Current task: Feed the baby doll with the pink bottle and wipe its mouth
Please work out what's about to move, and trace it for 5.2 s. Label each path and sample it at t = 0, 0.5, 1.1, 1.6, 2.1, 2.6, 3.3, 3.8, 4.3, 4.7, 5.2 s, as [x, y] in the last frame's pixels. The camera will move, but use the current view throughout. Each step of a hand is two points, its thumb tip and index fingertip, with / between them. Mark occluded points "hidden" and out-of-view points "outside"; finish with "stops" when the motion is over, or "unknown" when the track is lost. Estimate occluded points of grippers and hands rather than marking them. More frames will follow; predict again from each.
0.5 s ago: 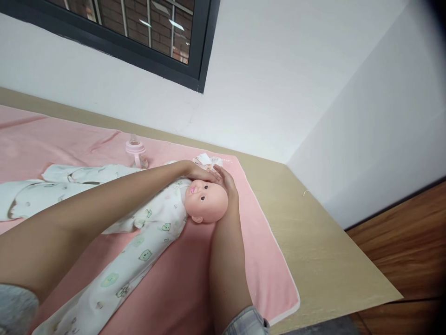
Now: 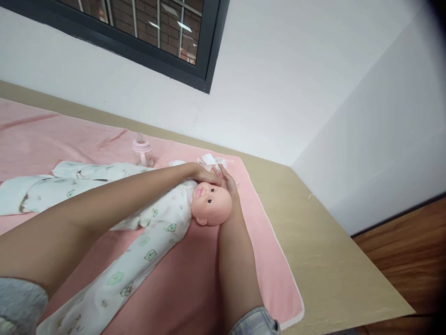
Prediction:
folded white tissue: [208, 159] [208, 159] [206, 153] [201, 162] [186, 193] [188, 194] [190, 193] [190, 188] [196, 184] [197, 182] [197, 191]
left hand: [221, 188]/[216, 187] [221, 189]/[213, 190] [212, 159]/[215, 151] [204, 166]/[202, 166] [192, 197]/[193, 199] [197, 192]/[195, 197] [193, 190]/[196, 193] [196, 186]/[198, 188] [200, 185]/[200, 188] [201, 182]/[202, 185] [202, 190]/[203, 193]

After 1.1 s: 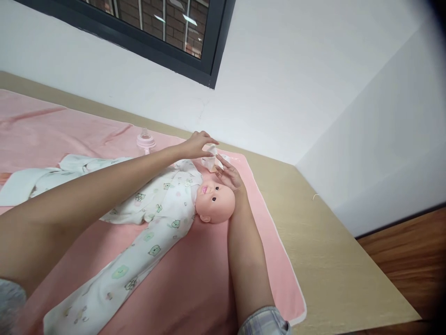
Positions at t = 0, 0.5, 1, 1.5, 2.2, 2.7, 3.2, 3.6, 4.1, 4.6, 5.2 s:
folded white tissue: [210, 150] [205, 159] [190, 190] [192, 191] [193, 189] [194, 185] [199, 181] [201, 179] [200, 188] [202, 185] [194, 188]
left hand: [216, 156]/[219, 148] [208, 163]/[206, 163] [196, 194]/[196, 196] [200, 189]/[199, 194] [197, 187]/[199, 190] [200, 183]/[202, 185] [203, 182]/[203, 185] [205, 179]/[206, 182] [206, 187]/[206, 190] [206, 183]/[207, 187] [203, 188]/[204, 191]
right hand: [220, 168]/[217, 158] [224, 171]/[217, 161] [214, 175]/[209, 167] [212, 177]/[206, 166] [214, 174]/[206, 166] stops

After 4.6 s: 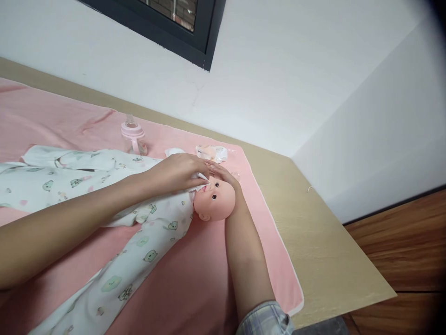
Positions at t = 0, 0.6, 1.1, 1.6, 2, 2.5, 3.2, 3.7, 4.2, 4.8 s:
folded white tissue: [199, 181] [190, 184] [190, 183] [193, 179] [198, 175] [196, 180] [198, 182] [190, 164] [176, 149] [178, 153]
left hand: [205, 179]/[205, 183] [202, 185]/[202, 187] [198, 183]/[200, 187] [199, 178]/[200, 181] [203, 176]/[201, 178] [206, 177]/[205, 177] [206, 182]/[207, 183] [198, 159]/[199, 154] [175, 141]/[181, 134] [174, 138]/[178, 133]

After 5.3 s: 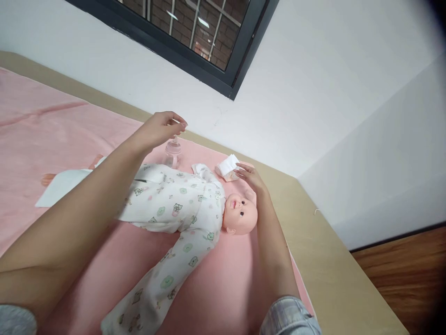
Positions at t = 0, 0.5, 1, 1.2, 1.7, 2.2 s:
pink baby bottle: [173, 152] [173, 152] [173, 154] [174, 153] [196, 147] [227, 169]
clear bottle cap: hidden hidden hidden [252, 191] [263, 175] [258, 165]
left hand: [187, 127]/[186, 127] [180, 145]/[171, 130] [176, 163]/[175, 148] [183, 163]/[174, 148] [199, 154]/[200, 134] [227, 180]/[235, 163]
right hand: [239, 170]/[236, 165] [258, 176]/[255, 172] unknown

